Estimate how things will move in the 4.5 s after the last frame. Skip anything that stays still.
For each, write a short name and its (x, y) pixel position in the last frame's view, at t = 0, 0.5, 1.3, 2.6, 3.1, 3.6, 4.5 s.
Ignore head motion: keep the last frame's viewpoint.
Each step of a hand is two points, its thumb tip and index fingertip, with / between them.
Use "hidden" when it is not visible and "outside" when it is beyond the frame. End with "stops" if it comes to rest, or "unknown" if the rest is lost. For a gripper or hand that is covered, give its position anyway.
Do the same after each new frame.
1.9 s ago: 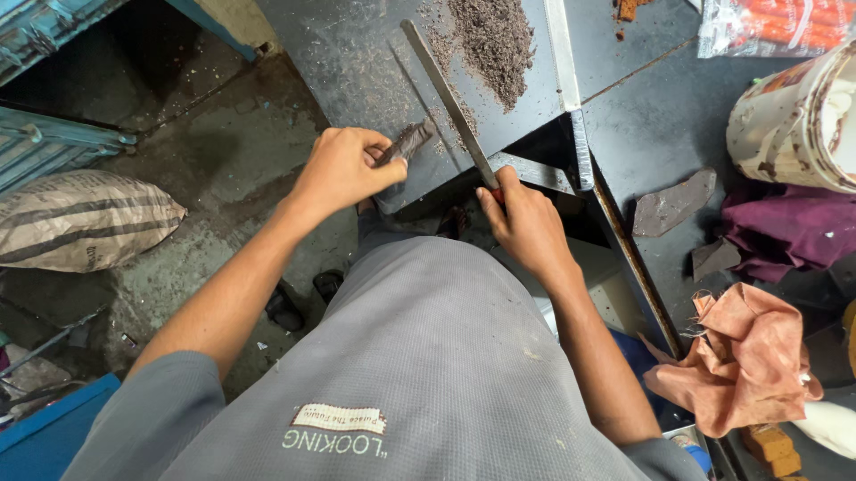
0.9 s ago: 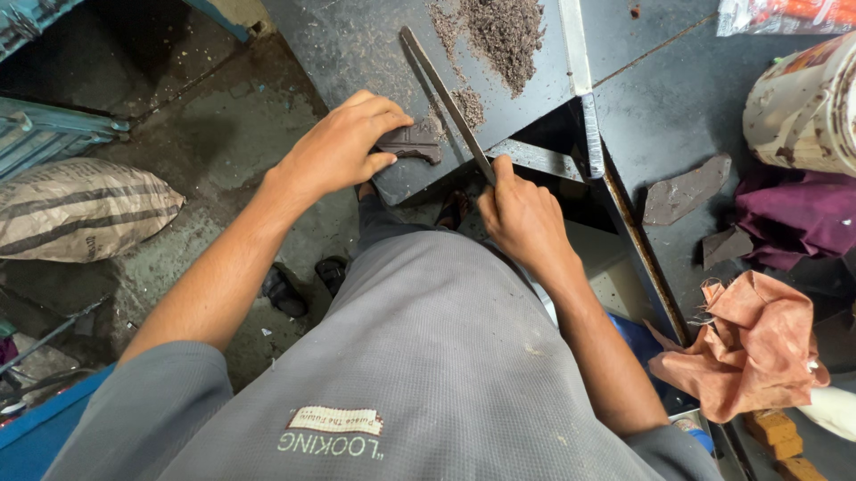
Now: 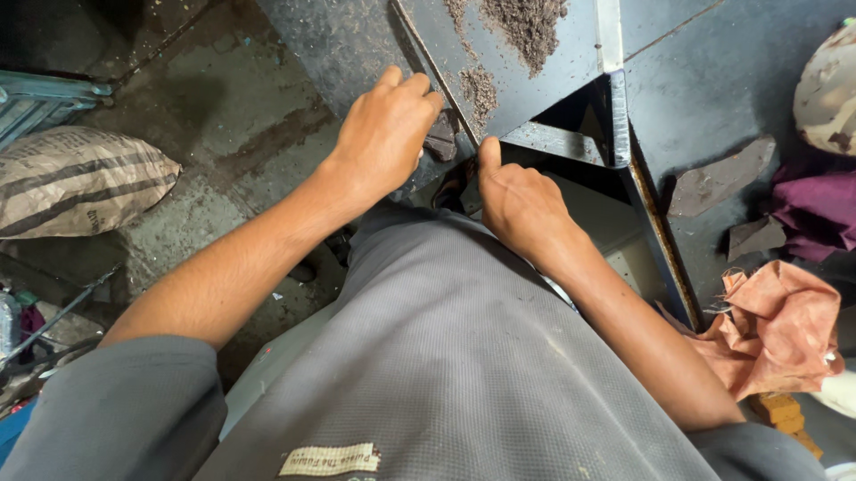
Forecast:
long serrated knife with dark red handle: (455, 110) (453, 111) (459, 102) (447, 95) (503, 102) (497, 114) (507, 133)
small dark chocolate block: (436, 139) (438, 137) (444, 128) (445, 128) (404, 137) (391, 141) (347, 144)
left hand: (408, 129)/(427, 112) (408, 130)/(430, 108) (426, 143)/(438, 99) (429, 147)/(437, 111) (411, 164)/(386, 128) (385, 145)/(350, 130) (335, 136)/(305, 128)
right hand: (502, 190)/(498, 165) (497, 188)/(497, 162) (479, 179)/(495, 170) (473, 181)/(475, 153) (502, 170)/(534, 156) (536, 174)/(536, 154) (544, 169)/(549, 161)

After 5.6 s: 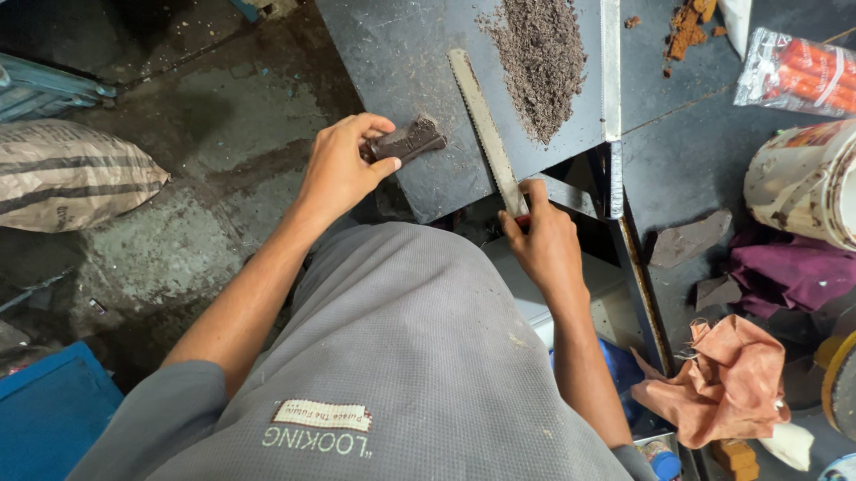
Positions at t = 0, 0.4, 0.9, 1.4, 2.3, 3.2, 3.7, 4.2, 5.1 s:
long serrated knife with dark red handle: (498, 158) (484, 148) (472, 152) (469, 143) (464, 153) (466, 159) (463, 157) (465, 151) (466, 145)
small dark chocolate block: (405, 140) (439, 134) (448, 134) (452, 138) (450, 159) (447, 155) (447, 150) (449, 147) (448, 141)
left hand: (397, 163)/(389, 128) (439, 154)/(435, 117) (449, 153)/(429, 129) (446, 156)/(431, 132) (440, 171)/(432, 152) (439, 166)/(428, 146) (439, 165)/(429, 141) (441, 163)/(430, 140) (440, 161)/(432, 130)
right hand: (502, 216)/(523, 191) (491, 206)/(514, 192) (488, 223)/(497, 203) (480, 219)/(489, 197) (477, 213)/(491, 202) (485, 211)/(498, 204) (480, 211)/(494, 198) (477, 201)/(491, 189) (468, 199)/(483, 186)

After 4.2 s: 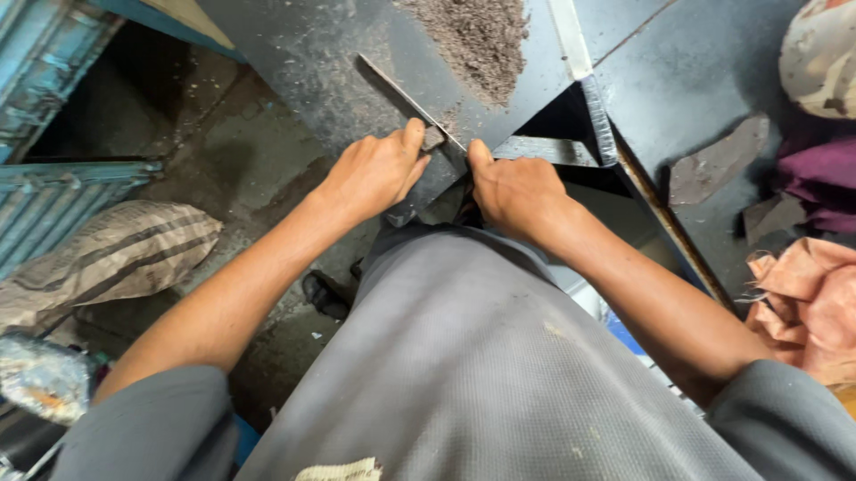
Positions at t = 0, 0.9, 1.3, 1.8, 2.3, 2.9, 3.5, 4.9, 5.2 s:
long serrated knife with dark red handle: (448, 136) (445, 131) (442, 128) (466, 147) (453, 153) (449, 152) (440, 130) (434, 123) (441, 135)
left hand: (427, 159)/(407, 140) (426, 156)/(406, 128) (427, 153)/(404, 127) (423, 152)/(402, 115) (422, 160)/(395, 126) (395, 166)/(401, 144) (398, 165)/(404, 144) (399, 161)/(401, 142) (397, 162)/(400, 132)
right hand: (479, 185)/(490, 166) (466, 188)/(479, 167) (467, 189)/(478, 169) (486, 203)/(504, 181) (487, 206)/(500, 191) (487, 209)/(492, 188) (460, 196)/(471, 176) (451, 193)/(464, 173) (454, 195)/(475, 177)

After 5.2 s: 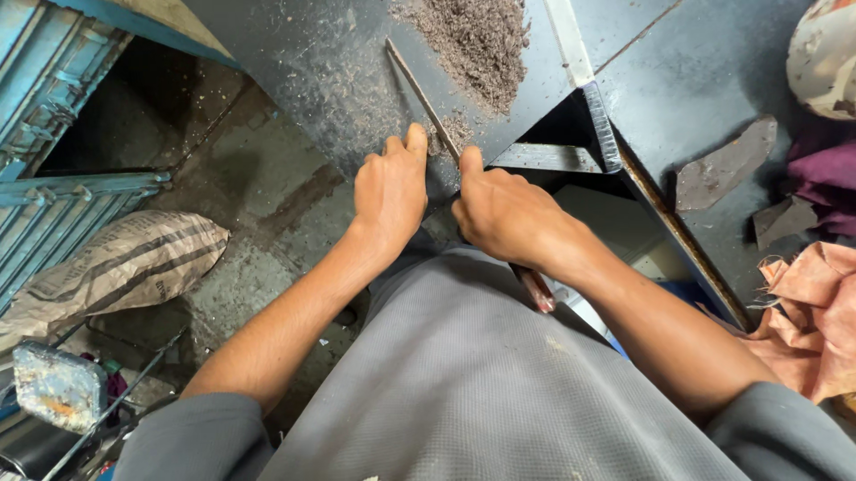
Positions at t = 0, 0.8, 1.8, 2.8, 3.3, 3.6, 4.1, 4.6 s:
long serrated knife with dark red handle: (448, 142) (435, 119) (434, 123) (446, 159) (448, 155) (437, 140) (456, 145) (465, 144)
left hand: (404, 167)/(407, 137) (412, 159)/(405, 136) (410, 164)/(405, 144) (393, 170)/(403, 154) (396, 173)/(404, 152) (397, 171)/(406, 153) (404, 163)/(411, 141) (424, 163)/(413, 129)
right hand: (462, 201)/(483, 182) (454, 175)/(463, 149) (456, 185)/(466, 161) (485, 208)/(488, 196) (477, 221)/(489, 198) (465, 195)/(471, 177) (478, 214)/(494, 186) (479, 202)/(499, 176)

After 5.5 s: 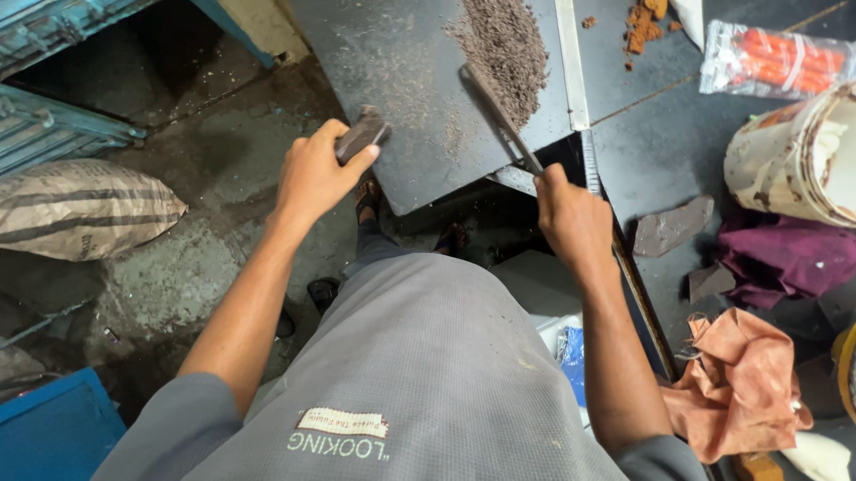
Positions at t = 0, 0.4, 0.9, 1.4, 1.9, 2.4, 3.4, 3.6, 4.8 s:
long serrated knife with dark red handle: (522, 147) (488, 181) (496, 162) (471, 156) (464, 146) (457, 153) (445, 154) (430, 124) (412, 134)
small dark chocolate block: (361, 136) (368, 137) (376, 143) (374, 147) (378, 149) (388, 157) (373, 135) (378, 141) (404, 123)
left hand: (373, 151)/(351, 143) (379, 151)/(358, 146) (383, 153)/(365, 147) (378, 159)/(362, 156) (380, 163)/(365, 157) (382, 171)/(369, 143) (381, 148)/(371, 121) (373, 149)/(372, 130) (395, 94)/(382, 111)
right hand: (537, 180)/(550, 185) (510, 214)/(527, 218) (500, 208)/(513, 178) (496, 184)/(498, 173) (486, 171)/(492, 164) (489, 202)/(489, 173) (460, 198)/(469, 181) (452, 183)/(464, 177) (426, 185)/(443, 180)

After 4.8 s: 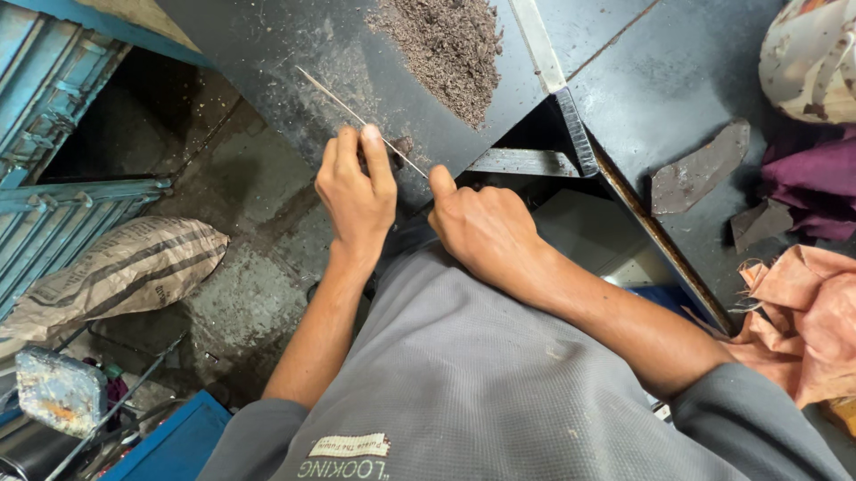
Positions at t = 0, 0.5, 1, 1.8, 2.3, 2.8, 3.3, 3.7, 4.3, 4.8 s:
long serrated knife with dark red handle: (405, 159) (405, 156) (393, 140) (396, 140) (401, 147) (396, 143) (403, 150) (408, 155) (401, 140) (417, 164)
small dark chocolate block: (393, 151) (400, 157) (397, 160) (399, 159) (403, 165) (400, 160) (400, 163) (399, 160) (398, 155) (397, 162)
right hand: (437, 208)/(454, 198) (438, 214)/(451, 193) (427, 186)/(433, 173) (428, 205)/(442, 186) (431, 209)/(446, 184) (425, 209)/(440, 187) (429, 211)/(446, 189) (436, 221)/(450, 208) (423, 191)/(435, 162) (437, 224)/(454, 207)

